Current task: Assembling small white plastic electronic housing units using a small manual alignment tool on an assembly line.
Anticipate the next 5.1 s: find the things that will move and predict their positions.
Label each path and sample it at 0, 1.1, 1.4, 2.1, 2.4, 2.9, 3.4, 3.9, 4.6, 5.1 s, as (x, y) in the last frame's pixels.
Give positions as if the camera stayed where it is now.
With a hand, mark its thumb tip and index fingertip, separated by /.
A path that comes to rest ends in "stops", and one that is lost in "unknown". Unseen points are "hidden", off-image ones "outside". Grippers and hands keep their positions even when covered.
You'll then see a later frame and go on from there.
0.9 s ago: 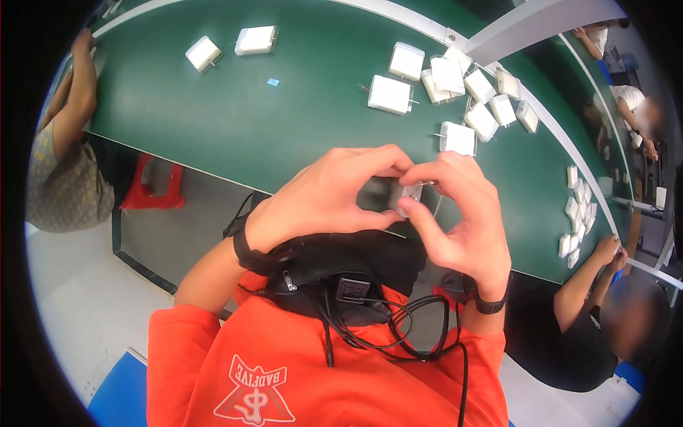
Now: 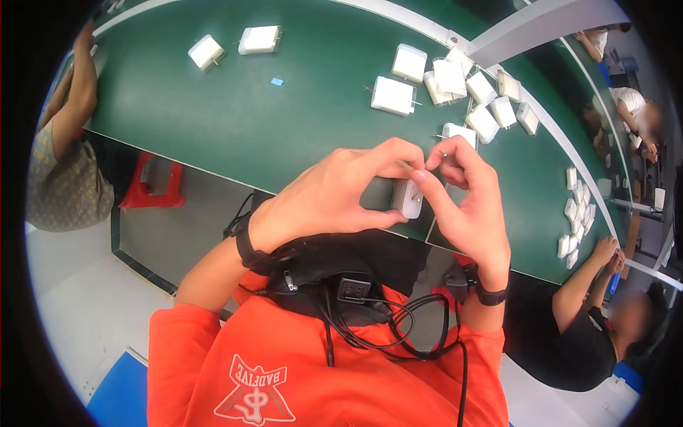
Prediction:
white plastic charger housing: (408, 197) (412, 198) (411, 200) (410, 198) (411, 200) (415, 195) hidden outside outside outside
white plastic charger housing: hidden hidden hidden hidden hidden hidden outside outside outside (432, 101)
thin metal alignment tool: (440, 158) (440, 185) (443, 182) (443, 181) (443, 184) (438, 153) (473, 192) hidden hidden hidden
left hand: (396, 216)/(414, 163) (400, 216)/(418, 179) (400, 217)/(417, 178) (399, 215)/(415, 178) (400, 216)/(415, 178) (399, 214)/(412, 170) (364, 29)/outside outside outside (415, 116)/(430, 104)
right hand: (418, 175)/(432, 168) (450, 177)/(446, 178) (444, 178)/(441, 180) (439, 177)/(439, 177) (436, 181)/(435, 182) (448, 139)/(439, 150) (486, 182)/(477, 189) (464, 182)/(459, 187) (462, 179)/(459, 183) (480, 182)/(467, 192)

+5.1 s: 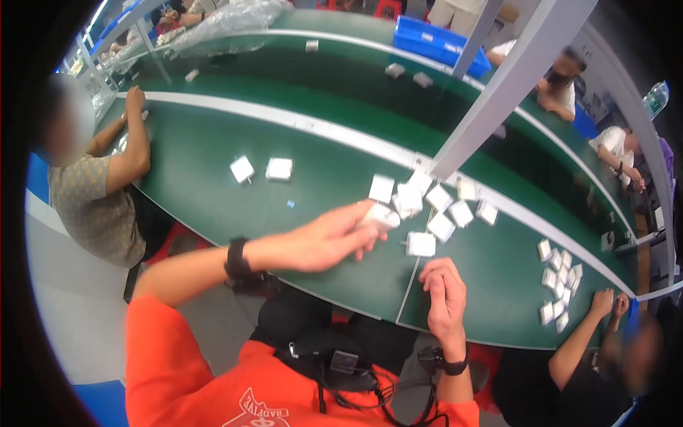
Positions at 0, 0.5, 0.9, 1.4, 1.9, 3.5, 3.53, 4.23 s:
white plastic charger housing: (380, 219) (380, 282) stops
left hand: (375, 230)/(391, 219) (380, 298)/(391, 267) (377, 300)/(384, 274) stops
right hand: (433, 272)/(425, 281) (392, 289)/(389, 295) (395, 292)/(398, 277) (394, 291)/(391, 283) (396, 292)/(398, 287) (415, 274)/(407, 276) stops

